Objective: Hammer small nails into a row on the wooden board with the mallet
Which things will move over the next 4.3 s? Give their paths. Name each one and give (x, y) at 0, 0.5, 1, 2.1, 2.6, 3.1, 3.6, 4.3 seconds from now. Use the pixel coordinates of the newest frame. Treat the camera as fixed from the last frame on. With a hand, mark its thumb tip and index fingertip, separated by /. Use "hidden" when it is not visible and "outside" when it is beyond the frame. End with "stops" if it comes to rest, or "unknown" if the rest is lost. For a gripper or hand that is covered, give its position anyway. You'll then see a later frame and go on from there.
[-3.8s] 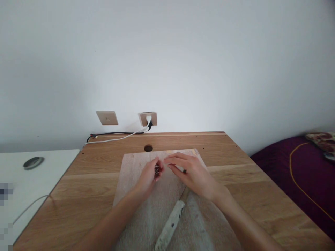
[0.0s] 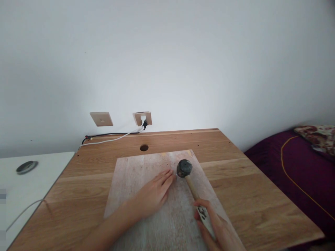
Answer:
black mallet with white handle: (199, 203) (213, 208) (214, 201) (217, 196) (207, 186) (214, 188) (214, 189) (196, 184)
small metal nail: hidden (180, 180) (180, 166) (183, 160) (182, 158) (183, 161) (183, 161) hidden
left hand: (164, 190)/(175, 178) (178, 180)/(176, 179) (179, 168)/(182, 166) (181, 163)/(186, 159) (179, 164)/(184, 153) (179, 185)/(183, 184) (173, 163)/(178, 163) (169, 167)/(174, 158)
right hand: (200, 219)/(195, 208) (215, 225)/(211, 198) (216, 214)/(211, 194) (213, 200)/(208, 191) (202, 187)/(198, 181) (209, 191)/(205, 187) (208, 192)/(203, 187) (193, 189)/(190, 181)

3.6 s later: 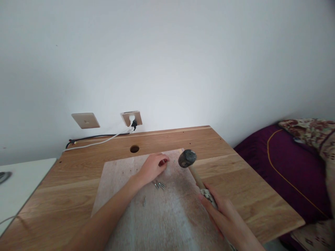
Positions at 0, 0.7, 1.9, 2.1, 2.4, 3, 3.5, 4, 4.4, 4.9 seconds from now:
black mallet with white handle: (204, 190) (187, 185) (192, 188) (191, 188) (186, 188) (181, 187) (190, 191) (187, 190) (185, 189) (175, 187)
left hand: (164, 164)/(169, 164) (160, 168)/(166, 158) (156, 165)/(160, 167) (156, 166)/(160, 168) (157, 165)/(160, 166) (156, 187)/(160, 189) (156, 182)/(160, 185) (147, 169)/(153, 172) (151, 167)/(155, 166) (152, 167)/(155, 157)
right hand: (199, 192)/(194, 186) (184, 190)/(181, 181) (188, 192)/(186, 183) (187, 192)/(185, 183) (182, 192)/(180, 184) (177, 192)/(175, 183) (185, 194)/(183, 187) (183, 194)/(181, 185) (181, 193)/(177, 186) (169, 192)/(166, 187)

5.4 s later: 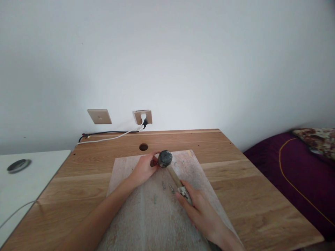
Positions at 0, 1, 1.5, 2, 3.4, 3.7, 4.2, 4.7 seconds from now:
black mallet with white handle: (181, 188) (188, 188) (186, 189) (176, 188) (182, 189) (178, 188) (167, 189) (189, 185)
left hand: (156, 166)/(162, 155) (154, 172)/(159, 173) (150, 166)/(153, 167) (150, 166)/(154, 161) (144, 167)/(147, 167) (145, 167)/(148, 168) (144, 169)/(149, 157) (165, 192)/(169, 190)
right hand: (176, 192)/(173, 186) (183, 193)/(180, 188) (181, 193)/(177, 189) (172, 193)/(170, 186) (177, 194)/(174, 192) (172, 194)/(169, 189) (164, 195)/(163, 184) (182, 191)/(179, 186)

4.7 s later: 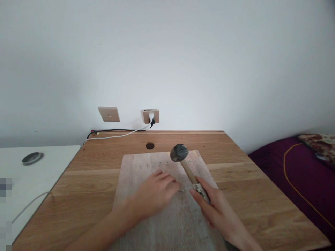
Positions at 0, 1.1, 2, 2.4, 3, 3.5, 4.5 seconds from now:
black mallet with white handle: (196, 184) (183, 186) (176, 183) (178, 186) (166, 188) (155, 187) (197, 207)
small metal nail: (180, 190) (148, 164) stops
small metal nail: hidden (163, 197) (163, 198) (145, 168) (137, 166) (135, 164) (215, 158)
left hand: (173, 190)/(176, 188) (146, 166)/(150, 166) (159, 199)/(164, 200) (145, 171)/(149, 173) (138, 167)/(141, 168) (137, 168)/(141, 159) (139, 167)/(139, 160)
right hand: (190, 189)/(186, 184) (178, 191)/(174, 187) (172, 188)/(171, 182) (174, 190)/(172, 185) (164, 194)/(162, 187) (155, 192)/(153, 190) (194, 210)/(193, 194)

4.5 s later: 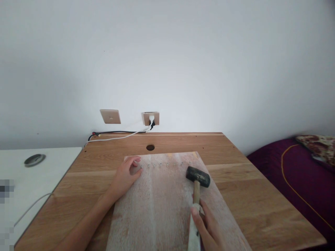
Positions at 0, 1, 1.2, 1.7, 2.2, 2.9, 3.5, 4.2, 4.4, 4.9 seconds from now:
pale wooden board: (167, 200) (194, 199) (216, 196) (238, 194) (226, 192) (170, 197) (167, 197) stops
black mallet with white handle: (196, 205) (261, 190) (261, 190) (261, 190) (261, 190) (261, 190) (191, 204) stops
left hand: (140, 168)/(140, 161) (150, 228)/(159, 210) (180, 227)/(187, 209) (210, 216)/(210, 200) (201, 214)/(202, 198) (116, 234)/(126, 217) (127, 233)/(133, 212) (142, 164)/(148, 159) (141, 163)/(147, 164) (144, 160)/(148, 166)
right hand: (194, 209)/(193, 194) (241, 223)/(231, 204) (263, 216)/(251, 202) unknown

